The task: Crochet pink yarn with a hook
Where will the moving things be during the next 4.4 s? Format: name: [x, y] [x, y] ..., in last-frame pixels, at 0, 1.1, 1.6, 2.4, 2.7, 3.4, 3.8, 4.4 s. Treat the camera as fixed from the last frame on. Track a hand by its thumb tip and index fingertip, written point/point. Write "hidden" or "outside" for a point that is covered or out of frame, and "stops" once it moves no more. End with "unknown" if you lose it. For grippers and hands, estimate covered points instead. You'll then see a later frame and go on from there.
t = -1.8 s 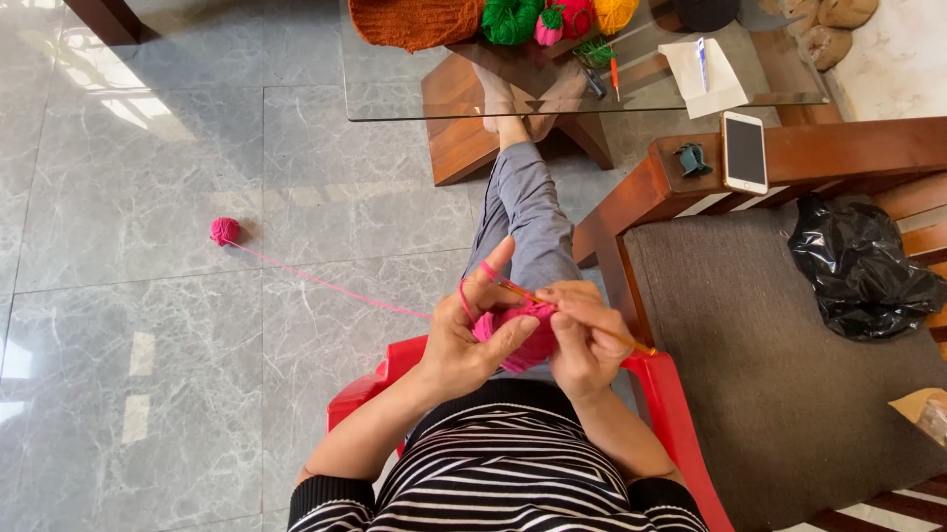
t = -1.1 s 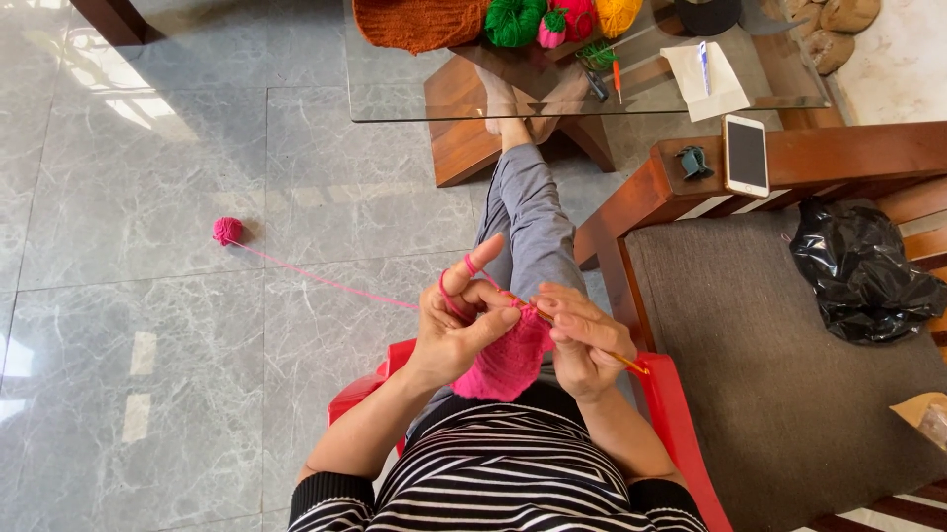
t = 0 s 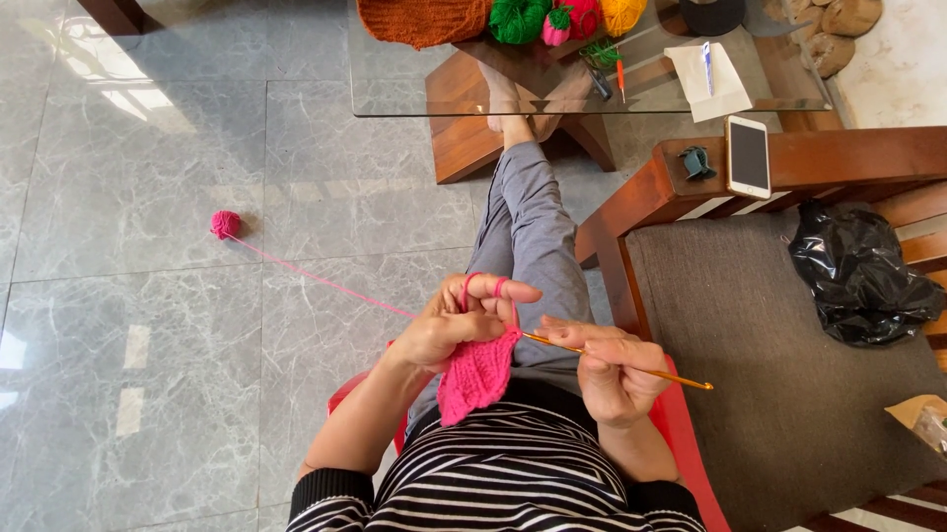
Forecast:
orange crochet hook: [616, 361] [588, 298] [589, 304] [554, 329] [579, 310] [606, 301] [583, 348] [557, 359]
pink crochet piece: [476, 372] [528, 357] [550, 363] [515, 345] [513, 352] [511, 357] [510, 353] [517, 327]
left hand: [503, 326]/[529, 290] [535, 339]/[536, 261] [483, 379]/[491, 224] [530, 333]/[466, 214] [529, 332]/[472, 211] [526, 341]/[512, 235] [517, 320]/[505, 231] [527, 311]/[481, 226]
right hand: [594, 361]/[589, 351] [567, 292]/[560, 294] [571, 309]/[565, 316] [540, 330]/[538, 323] [575, 309]/[564, 307] [592, 307]/[581, 305] [549, 337]/[554, 329] [535, 344]/[545, 343]

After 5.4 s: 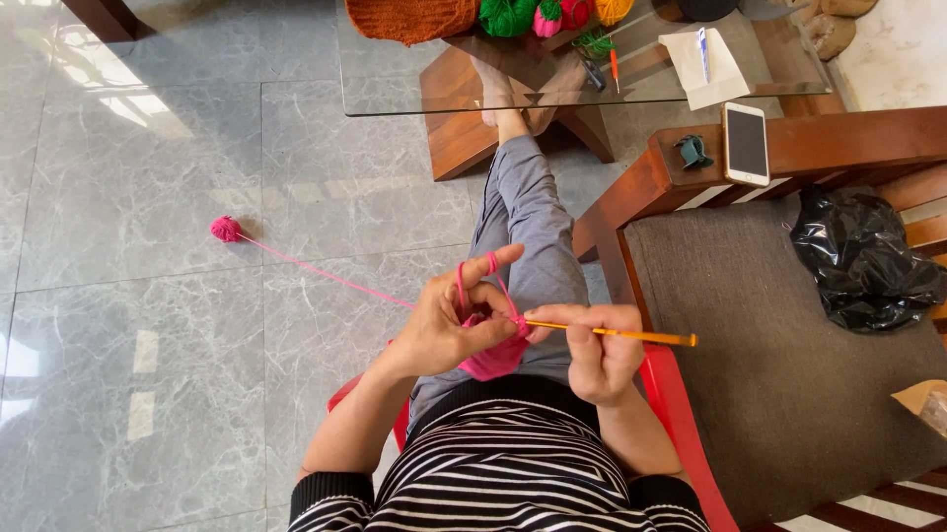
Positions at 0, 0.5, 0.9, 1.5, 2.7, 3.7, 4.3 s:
orange crochet hook: [607, 331] [580, 316] [616, 304] [588, 304] [605, 336] [580, 329] [552, 342]
pink crochet piece: [496, 353] [523, 335] [542, 359] [521, 344] [493, 353] [523, 340] [498, 368]
left hand: [521, 336]/[517, 247] [545, 342]/[538, 256] [510, 310]/[475, 314] [538, 349]/[452, 211] [518, 321]/[505, 237] [534, 323]/[503, 238] [515, 320]/[500, 246]
right hand: [578, 321]/[580, 315] [562, 315]/[563, 312] [616, 304]/[613, 304] [578, 304]/[579, 299] [586, 330]/[586, 329] [555, 323]/[555, 316] [529, 343]/[530, 329]

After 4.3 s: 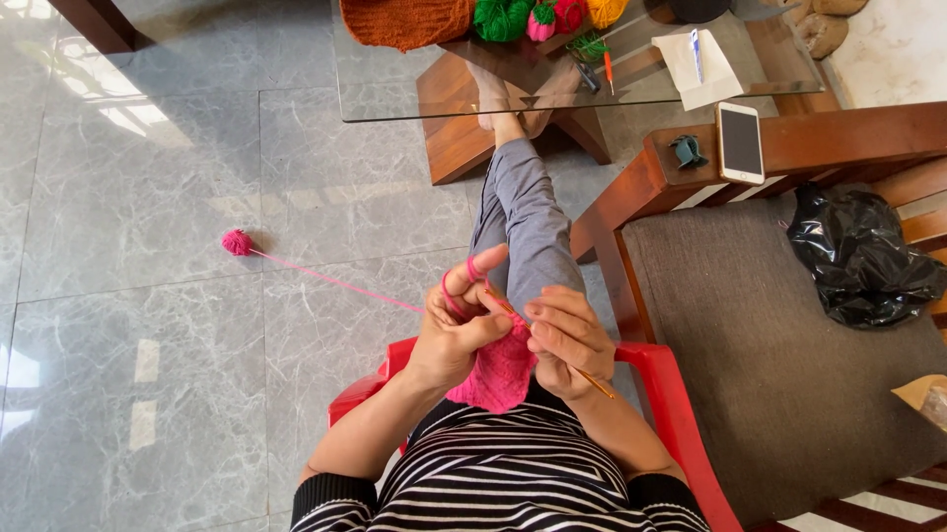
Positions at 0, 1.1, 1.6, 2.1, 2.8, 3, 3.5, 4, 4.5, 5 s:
orange crochet hook: [550, 344] [602, 322] [583, 300] [636, 311] [576, 322] [598, 308] [561, 343] [602, 345] stops
pink crochet piece: [497, 371] [483, 366] [527, 337] [568, 389] [534, 385] [539, 357] [520, 336] [519, 356] [485, 373] [481, 373]
small pink yarn ball: [237, 242] [237, 242] [237, 242] [245, 241] [268, 262] stops
left hand: [514, 323]/[498, 250] [511, 324]/[517, 291] [542, 322]/[529, 269] [466, 353]/[449, 355] [489, 352]/[442, 357] [526, 400]/[517, 259] [533, 332]/[512, 246] [528, 329]/[515, 255] [498, 339]/[521, 301] [495, 337]/[519, 296]
right hand: [528, 346]/[528, 331] [591, 324]/[581, 318] [569, 298]/[562, 295] [623, 316]/[615, 322] [562, 327]/[557, 333] [578, 311]/[568, 309] [538, 337]/[535, 333] [580, 343]/[571, 332] [589, 341]/[575, 334] [576, 347]/[563, 338]

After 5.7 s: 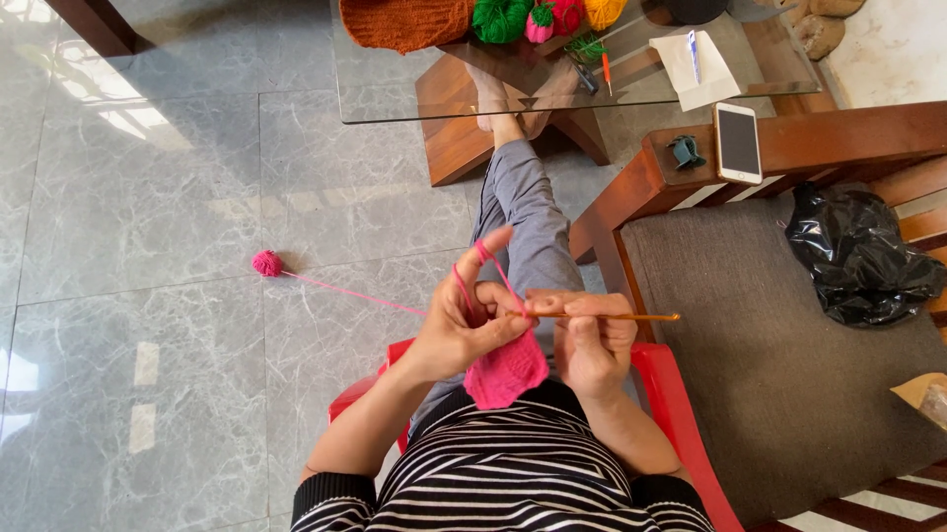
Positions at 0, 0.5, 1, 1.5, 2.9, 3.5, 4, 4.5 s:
orange crochet hook: [596, 316] [572, 337] [571, 317] [593, 294] [541, 331] [594, 351] [595, 299] [594, 313]
pink crochet piece: [506, 368] [512, 361] [508, 367] [488, 367] [497, 358] [495, 361] [483, 364] [523, 345]
left hand: [531, 328]/[505, 233] [530, 317]/[452, 227] [532, 345]/[469, 226] [527, 344]/[498, 233] [528, 311]/[484, 229] [527, 338]/[514, 243] [524, 334]/[530, 266] [519, 341]/[524, 305]
right hand: [582, 319]/[571, 312] [546, 332]/[542, 320] [568, 320]/[557, 312] [589, 297]/[574, 303] [521, 317]/[527, 312] [574, 344]/[574, 339] [596, 298]/[588, 301] [574, 306]/[573, 305]

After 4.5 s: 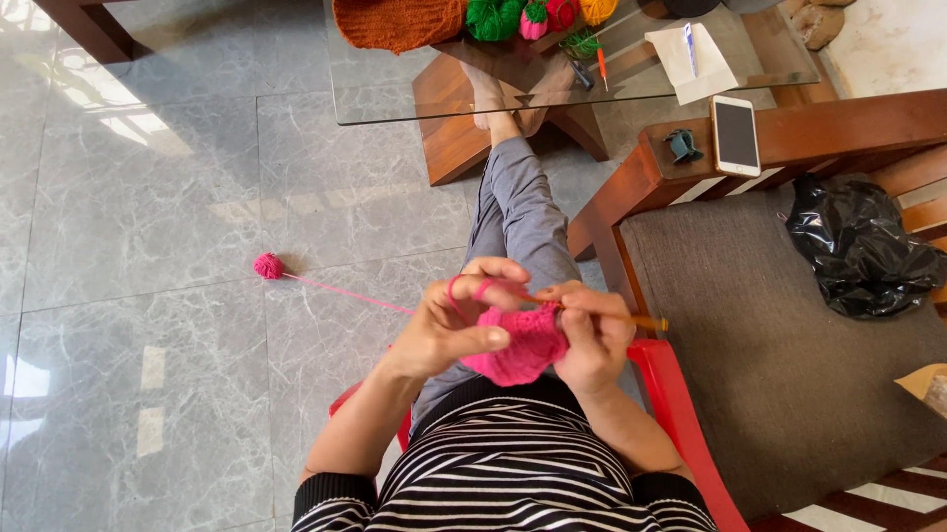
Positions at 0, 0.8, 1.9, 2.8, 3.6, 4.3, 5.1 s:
orange crochet hook: [592, 310] [569, 319] [594, 338] [600, 336] [602, 329] [568, 352] [599, 299]
pink crochet piece: [521, 344] [518, 352] [481, 360] [495, 367] [501, 361] [499, 363] [496, 370]
left hand: [516, 341]/[520, 304] [534, 326]/[447, 216] [508, 315]/[483, 229] [505, 314]/[506, 260] [513, 304]/[508, 255] [500, 293]/[503, 263] [513, 305]/[509, 280]
right hand: [571, 304]/[570, 303] [553, 319]/[552, 309] [582, 332]/[575, 330] [591, 328]/[579, 328] [578, 309]/[557, 310] [545, 344]/[548, 338] [594, 300]/[581, 297]

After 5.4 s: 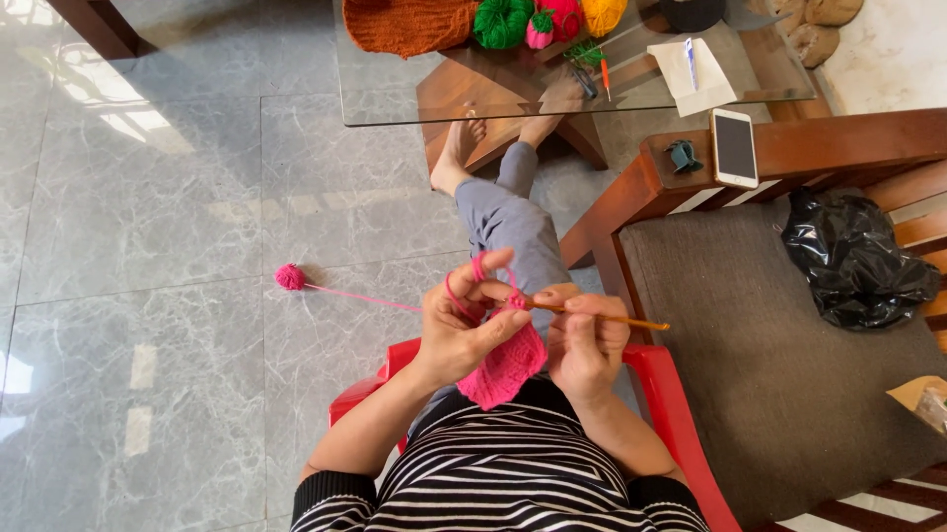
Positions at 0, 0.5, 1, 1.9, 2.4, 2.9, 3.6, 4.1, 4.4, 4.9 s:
orange crochet hook: [592, 315] [560, 330] [569, 343] [559, 341] [528, 333] [567, 344] [592, 330] [583, 312] [583, 315] [551, 349]
pink crochet piece: [503, 366] [508, 367] [497, 366] [506, 369] [493, 371] [492, 361] [477, 375] [507, 331] [515, 327] [511, 341]
left hand: [527, 315]/[508, 250] [522, 315]/[478, 237] [512, 315]/[456, 221] [530, 339]/[477, 231] [507, 318]/[464, 237] [500, 309]/[471, 238] [497, 327]/[509, 275] [538, 366]/[510, 246] [512, 320]/[523, 244] [531, 326]/[513, 255]
right hand: [583, 314]/[575, 309] [535, 324]/[534, 316] [548, 339]/[545, 329] [542, 345]/[541, 338] [512, 337]/[510, 329] [551, 345]/[543, 329] [592, 331]/[573, 327] [571, 313]/[565, 301] [575, 317]/[567, 305] [528, 333]/[538, 337]

